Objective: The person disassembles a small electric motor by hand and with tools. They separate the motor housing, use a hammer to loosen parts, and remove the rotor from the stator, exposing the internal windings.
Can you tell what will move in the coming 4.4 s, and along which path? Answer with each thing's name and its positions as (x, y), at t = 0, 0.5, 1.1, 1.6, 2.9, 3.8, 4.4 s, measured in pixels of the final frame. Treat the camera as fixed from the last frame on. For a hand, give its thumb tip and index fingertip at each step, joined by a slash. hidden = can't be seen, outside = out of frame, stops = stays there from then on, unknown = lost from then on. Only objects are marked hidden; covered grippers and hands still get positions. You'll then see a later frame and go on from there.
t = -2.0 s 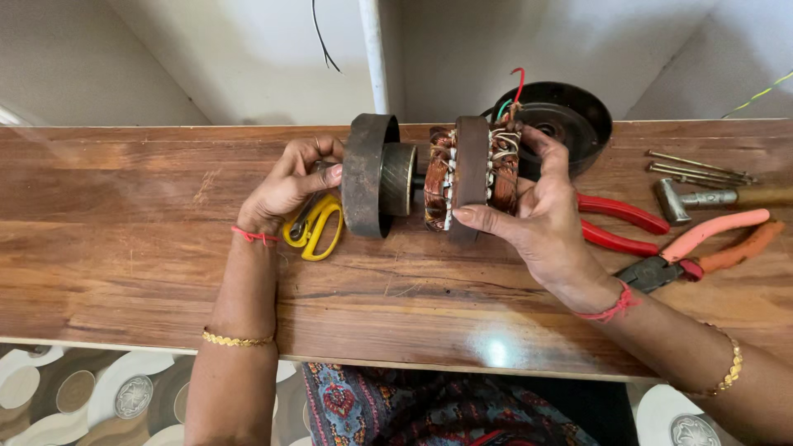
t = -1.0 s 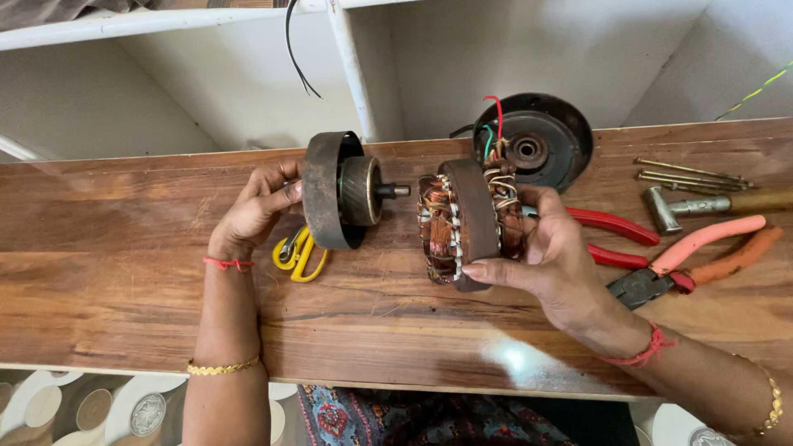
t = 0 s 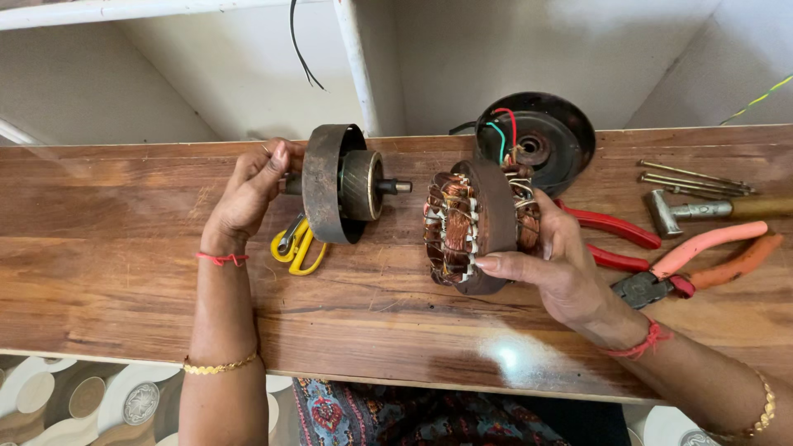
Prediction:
copper-wound stator: (481, 228) (482, 227) (481, 221) (464, 220) (463, 240) stops
round black motor end cover: (535, 145) (535, 145) (535, 145) (535, 145) (577, 123) (574, 133) (580, 139)
left hand: (288, 151)/(311, 155) (296, 147)/(250, 105) (516, 273)/(453, 195) (485, 263)/(467, 229) (460, 274)/(453, 241) (396, 221)/(421, 213) (378, 203)/(425, 194)
right hand: (488, 264)/(488, 188) (495, 258)/(489, 192) (500, 245)/(488, 204) (587, 151)/(534, 182) (640, 103)/(641, 76) (627, 122)/(637, 101) (625, 138)/(631, 111)

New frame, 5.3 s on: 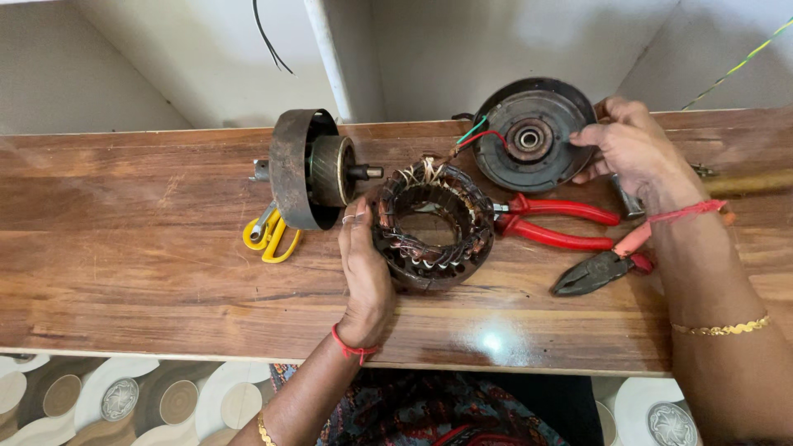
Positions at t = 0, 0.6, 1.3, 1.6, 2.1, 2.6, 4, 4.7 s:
left hand: (360, 208)/(366, 191) (367, 207)/(376, 192) (358, 241)/(359, 207) (422, 285)/(386, 229) (431, 268)/(426, 232) (403, 213)/(377, 188) (462, 269)/(406, 149) (465, 266)/(394, 140)
right hand: (573, 132)/(574, 125) (572, 132)/(574, 122) (566, 93)/(607, 61) (470, 267)/(464, 224) (464, 271)/(453, 236) (460, 270)/(450, 232) (479, 259)/(485, 148) (479, 251)/(516, 152)

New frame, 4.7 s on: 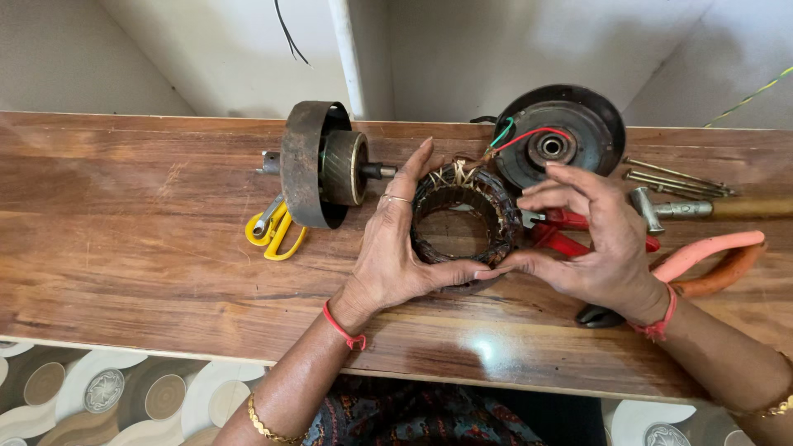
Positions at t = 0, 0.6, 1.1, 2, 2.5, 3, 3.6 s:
round black motor end cover: (558, 140) (558, 140) (558, 140) (568, 132) (644, 119) (640, 130) (630, 131)
left hand: (486, 277)/(421, 140) (483, 292)/(423, 136) (487, 285)/(414, 131) (495, 283)/(399, 166) (451, 286)/(419, 121) (494, 297)/(448, 227) (475, 285)/(441, 230)
right hand: (503, 263)/(554, 162) (506, 269)/(525, 205) (505, 269)/(518, 168) (607, 137)/(614, 127) (700, 108)/(725, 81) (686, 118)/(717, 90) (680, 120)/(716, 89)

